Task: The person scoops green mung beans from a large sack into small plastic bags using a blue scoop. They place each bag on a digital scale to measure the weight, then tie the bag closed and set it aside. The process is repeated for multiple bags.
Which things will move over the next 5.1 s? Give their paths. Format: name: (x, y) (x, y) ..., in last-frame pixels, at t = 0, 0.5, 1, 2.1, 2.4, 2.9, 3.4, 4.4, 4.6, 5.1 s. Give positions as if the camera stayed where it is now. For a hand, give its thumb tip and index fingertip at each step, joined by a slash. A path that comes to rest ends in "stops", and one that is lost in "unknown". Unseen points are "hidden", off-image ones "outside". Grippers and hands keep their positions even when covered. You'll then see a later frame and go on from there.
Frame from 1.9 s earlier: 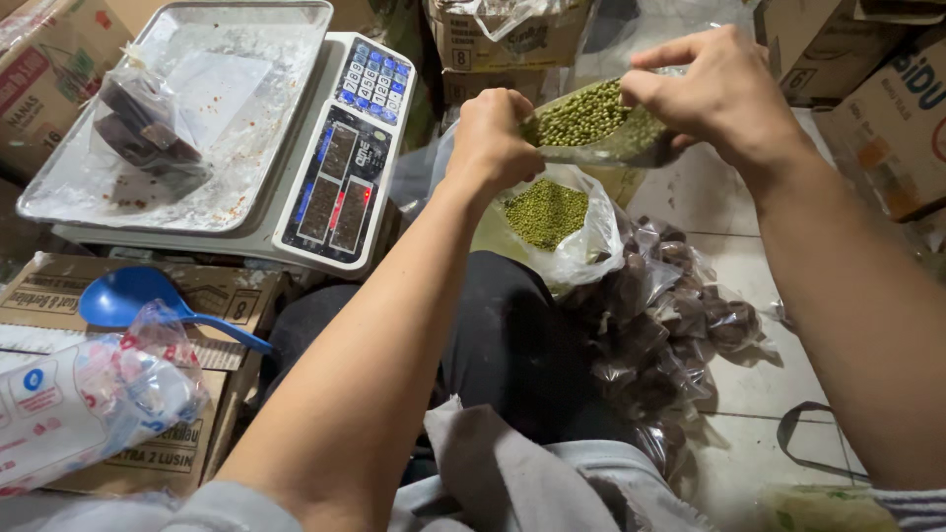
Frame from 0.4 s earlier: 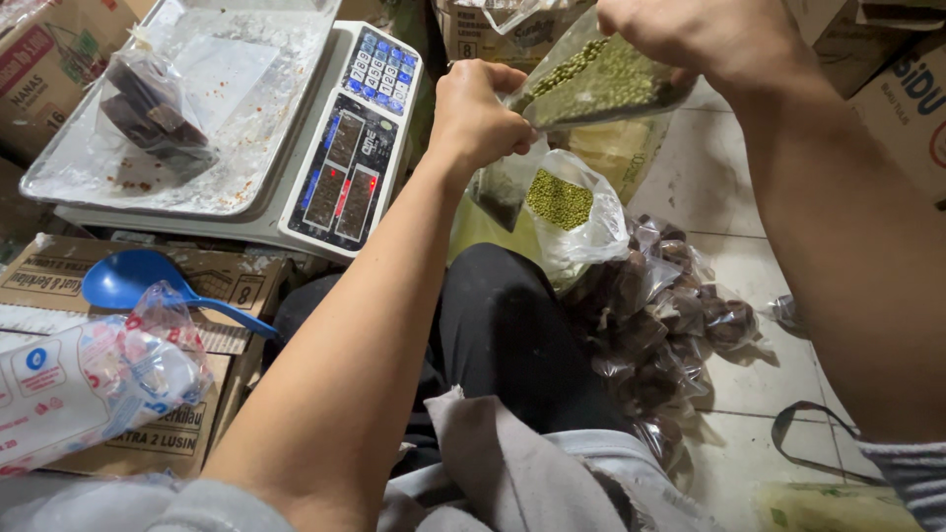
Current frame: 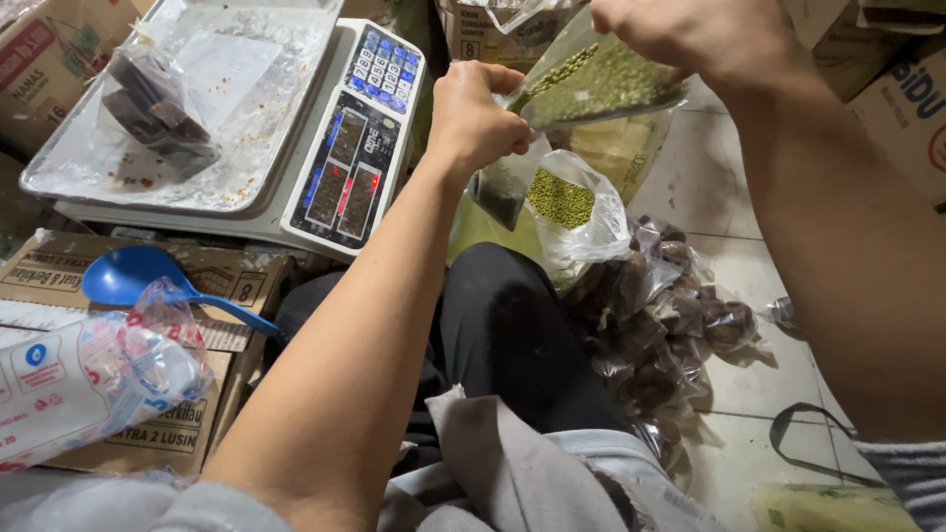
small clear plastic bag of mung beans: (501, 185) (498, 186) (491, 190) (481, 203) (472, 208) (445, 195) (327, 93) (152, 145) (130, 133) (160, 147)
clear plastic pouring container: (603, 74) (594, 76) (584, 80) (571, 138) (572, 174) hidden hidden hidden hidden hidden
left hand: (526, 127)/(523, 85) (522, 131)/(515, 92) (511, 137)/(503, 97) (494, 174)/(480, 118) (466, 169)/(462, 123) (433, 138)/(429, 86) outside outside (69, 105)/outside (173, 240)/(148, 225)
right hand: (625, 11)/(614, 20) (602, 13)/(595, 24) (572, 24)/(591, 29) (614, 122)/(634, 119) (599, 180)/(602, 187) (495, 211)/(491, 174) (334, 183)/(335, 122) (226, 181)/(190, 123) (220, 155)/(193, 94) (279, 211)/(281, 200)

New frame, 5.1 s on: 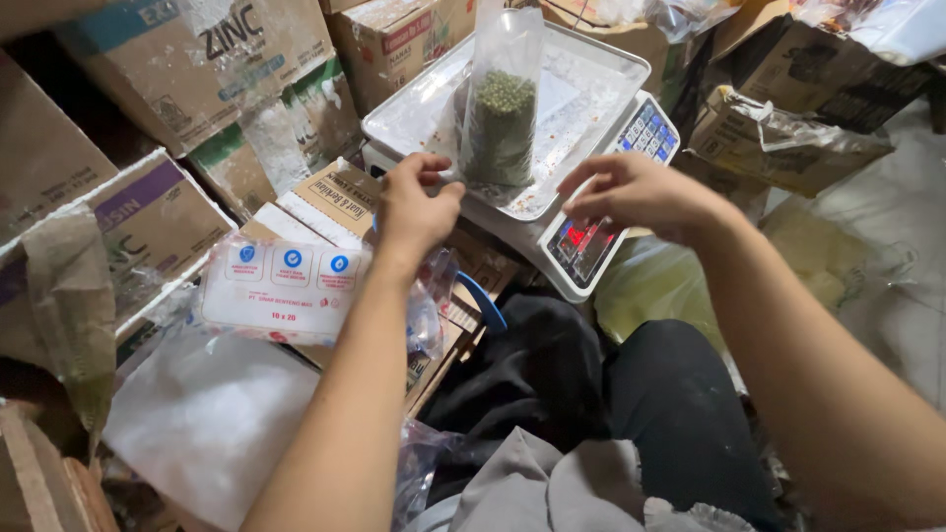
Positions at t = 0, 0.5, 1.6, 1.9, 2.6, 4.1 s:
small clear plastic bag of mung beans: (501, 115) (501, 115) (502, 99) (505, 93) (505, 113) (498, 103)
blue plastic scoop: (440, 263) (422, 238) outside outside (534, 39) (700, 160)
left hand: (458, 186)/(442, 164) (409, 220)/(396, 203) (467, 86)/(430, 45) (501, 82)/(444, 23) (504, 104)/(452, 28) (510, 155)/(450, 111)
right hand: (570, 208)/(562, 197) (460, 303)/(476, 275) outside outside (589, 46)/(603, 44) (769, 208)/(756, 216)

